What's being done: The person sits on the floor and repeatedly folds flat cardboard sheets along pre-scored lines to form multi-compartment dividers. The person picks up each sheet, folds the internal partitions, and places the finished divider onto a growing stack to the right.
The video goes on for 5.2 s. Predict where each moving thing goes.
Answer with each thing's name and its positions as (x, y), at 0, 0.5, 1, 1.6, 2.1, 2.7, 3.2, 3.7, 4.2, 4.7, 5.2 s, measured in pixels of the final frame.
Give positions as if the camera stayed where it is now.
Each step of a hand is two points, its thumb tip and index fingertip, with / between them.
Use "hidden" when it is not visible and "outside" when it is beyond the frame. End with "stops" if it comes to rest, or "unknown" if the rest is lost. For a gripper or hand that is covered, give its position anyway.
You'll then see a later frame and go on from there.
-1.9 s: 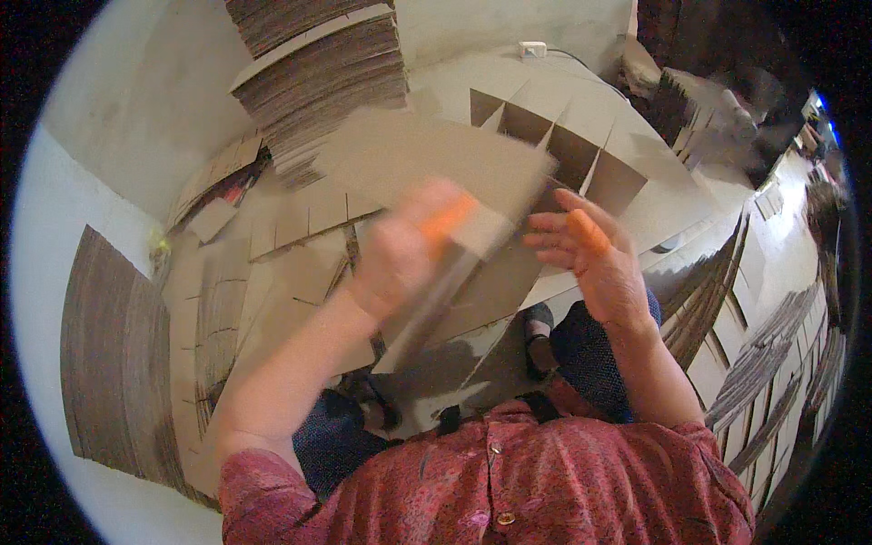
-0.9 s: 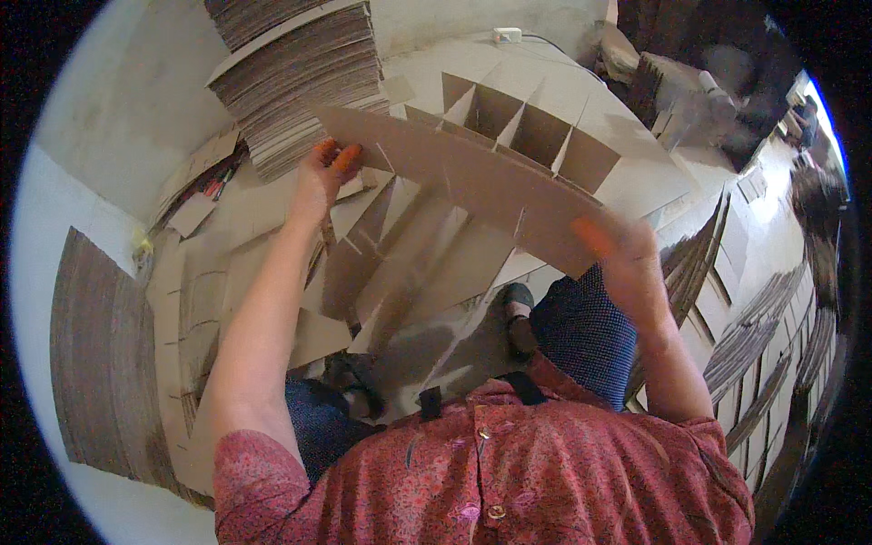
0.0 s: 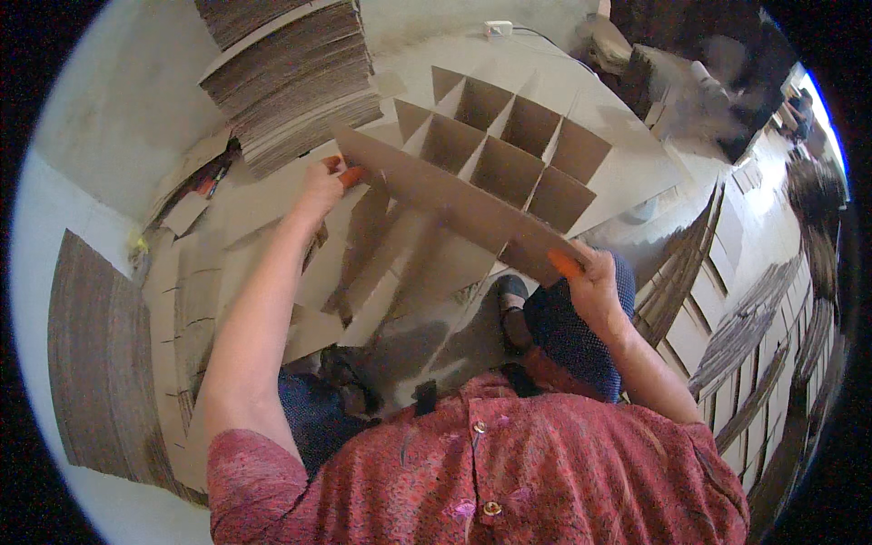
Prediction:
cardboard grid divider: (470, 170) (478, 175) (484, 177) (478, 186) (457, 174) (459, 167) (459, 167) (459, 167) (465, 189) (488, 190) (645, 203)
short slotted cardboard strip: (456, 207) (459, 193) (464, 194) (462, 210) (464, 174) (470, 168) (470, 168) (470, 168) (474, 167) (493, 167) hidden
short slotted cardboard strip: hidden hidden hidden (292, 195) (292, 195) (276, 169) (438, 167) (435, 219) (432, 223) (465, 239) hidden
left hand: (361, 169)/(350, 163) (461, 286)/(451, 275) (430, 245)/(413, 219) (441, 232)/(435, 218) (336, 199)/(321, 172) (296, 172)/(298, 162) (346, 161)/(315, 129) (358, 161)/(358, 151) (367, 261)/(347, 231) (408, 262)/(411, 239) (437, 334)/(446, 325)
right hand: (555, 258)/(551, 252) (552, 233)/(547, 224) (560, 243)/(574, 192) (552, 259)/(525, 215) (563, 219)/(543, 180) (531, 191)/(538, 153) (565, 222)/(556, 199) (525, 271)/(520, 256) (521, 275)/(521, 269) (496, 242)/(503, 209) (635, 250)/(647, 208)

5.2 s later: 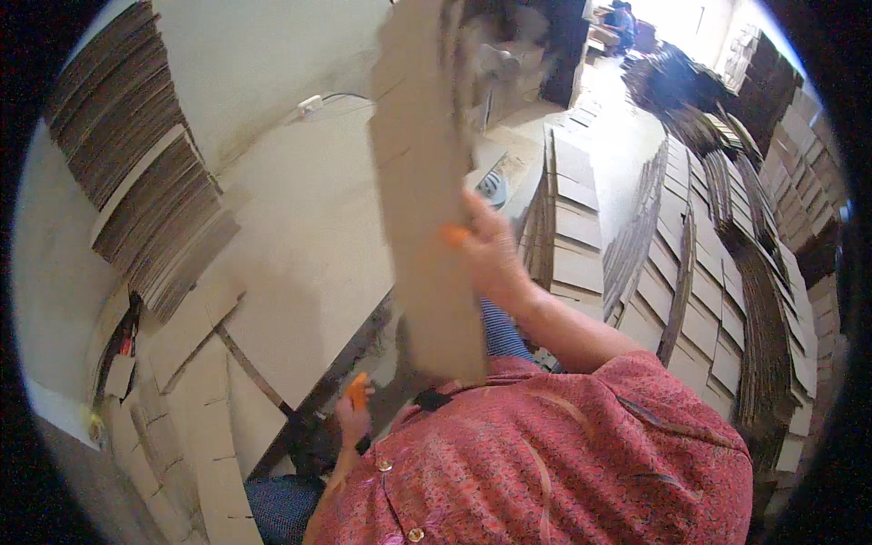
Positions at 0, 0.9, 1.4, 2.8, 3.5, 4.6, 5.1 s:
cardboard grid divider: (425, 191) (558, 237) (547, 227) stops
short slotted cardboard strip: (195, 327) (195, 327) (191, 326) (222, 331) (263, 346) stops
long slotted cardboard strip: hidden hidden hidden (245, 486) (326, 422) (337, 417) (337, 417)
long slotted cardboard strip: hidden hidden hidden hidden (210, 472) (283, 427) (281, 430)
long slotted cardboard strip: hidden hidden hidden hidden hidden (206, 465) (206, 444)
left hand: (359, 386)/(364, 376) (373, 400)/(373, 388) (223, 326)/(207, 313) (222, 397)/(218, 400) (279, 383)/(256, 371) (284, 367)/(283, 371) (219, 432)/(212, 434)
right hand: (448, 229)/(440, 192) (544, 265)/(557, 244) (464, 254)/(466, 225) (339, 332)/(333, 329) (350, 333)/(342, 311) (325, 327)/(306, 323) (317, 324)/(279, 310)

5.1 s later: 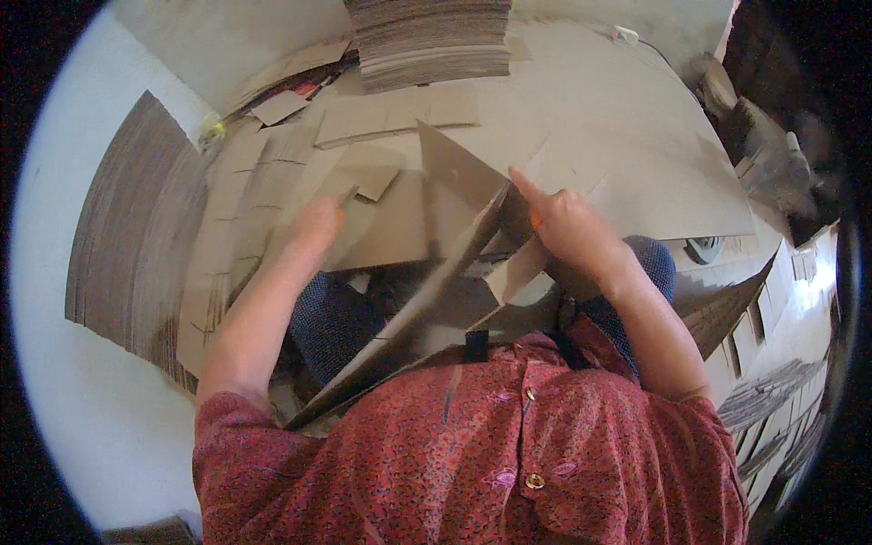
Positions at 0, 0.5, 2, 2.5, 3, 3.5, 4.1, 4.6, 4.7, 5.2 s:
short slotted cardboard strip: (484, 191) (473, 173) (592, 98) (664, 143) stops
long slotted cardboard strip: (484, 302) (484, 302) (544, 211) (561, 211) (561, 211) (561, 211) (561, 211) (594, 201) (602, 203) (592, 228)
long slotted cardboard strip: (436, 279) (436, 279) (518, 178) (546, 181) (546, 181) (546, 181) (546, 181) (546, 181) (546, 181) (551, 192)
long slotted cardboard strip: (320, 218) (366, 236) (500, 161) (441, 231) (488, 174) (488, 169) (477, 162) (544, 136) stops
short slotted cardboard strip: (388, 113) (388, 113) (391, 100) (561, 75) (634, 84) (633, 100) (625, 125) (615, 133) (609, 143) (617, 158)
left hand: (341, 217)/(331, 214) (405, 181)/(393, 182) (429, 112)/(430, 109) (551, 171)/(564, 142) (464, 187)/(458, 177) (447, 190)/(447, 178) (430, 180)/(426, 172) (540, 192)/(535, 167) (557, 198)/(552, 172) (539, 179)/(531, 171)
right hand: (544, 212)/(521, 169) (552, 222)/(528, 182) (607, 114)/(612, 97) (627, 126)/(608, 119) (687, 185)/(684, 175) (685, 193)/(680, 180) (671, 210)/(668, 205) (649, 213)/(648, 204) (642, 221)/(641, 213) (646, 242)/(644, 236)

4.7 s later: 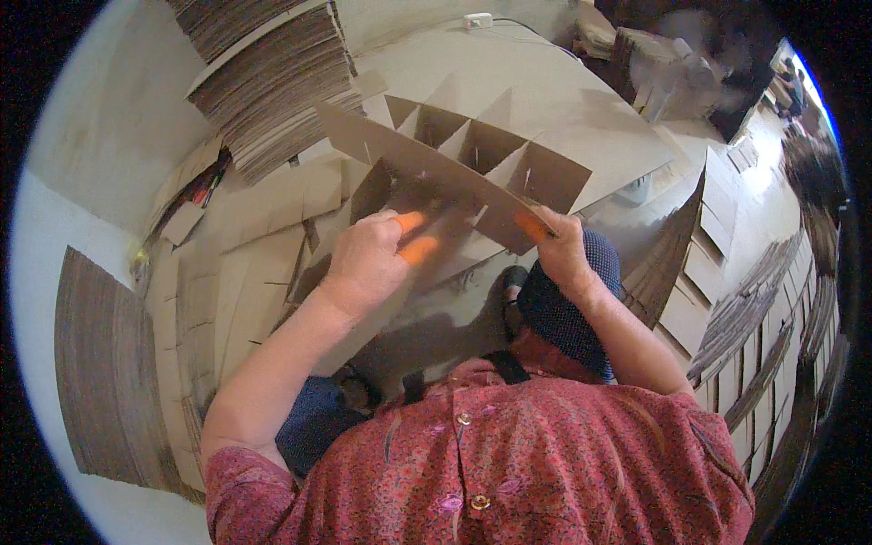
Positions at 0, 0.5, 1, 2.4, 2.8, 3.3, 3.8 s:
long slotted cardboard strip: (450, 238) (448, 267) stops
long slotted cardboard strip: (422, 204) (413, 237) (384, 249) stops
long slotted cardboard strip: (365, 198) (365, 198) (363, 210) (322, 215) (322, 215) (334, 222) (367, 213)
short slotted cardboard strip: (433, 174) (455, 181) (453, 180) hidden (425, 141) stops
short slotted cardboard strip: (279, 204) (279, 204) (279, 204) (416, 141) (416, 177) (416, 199) (427, 181)
left hand: (421, 240)/(409, 215) (411, 220)/(401, 214) (366, 198)/(352, 201) (352, 158)/(333, 125) (330, 148)/(326, 141) (346, 204)/(347, 178) (322, 208)/(309, 188)
right hand: (527, 219)/(523, 210) (541, 237)/(538, 231) (546, 233)/(544, 228) (534, 174)/(526, 164) (526, 227)/(518, 217) (513, 244)/(496, 193) (533, 209)/(506, 173)

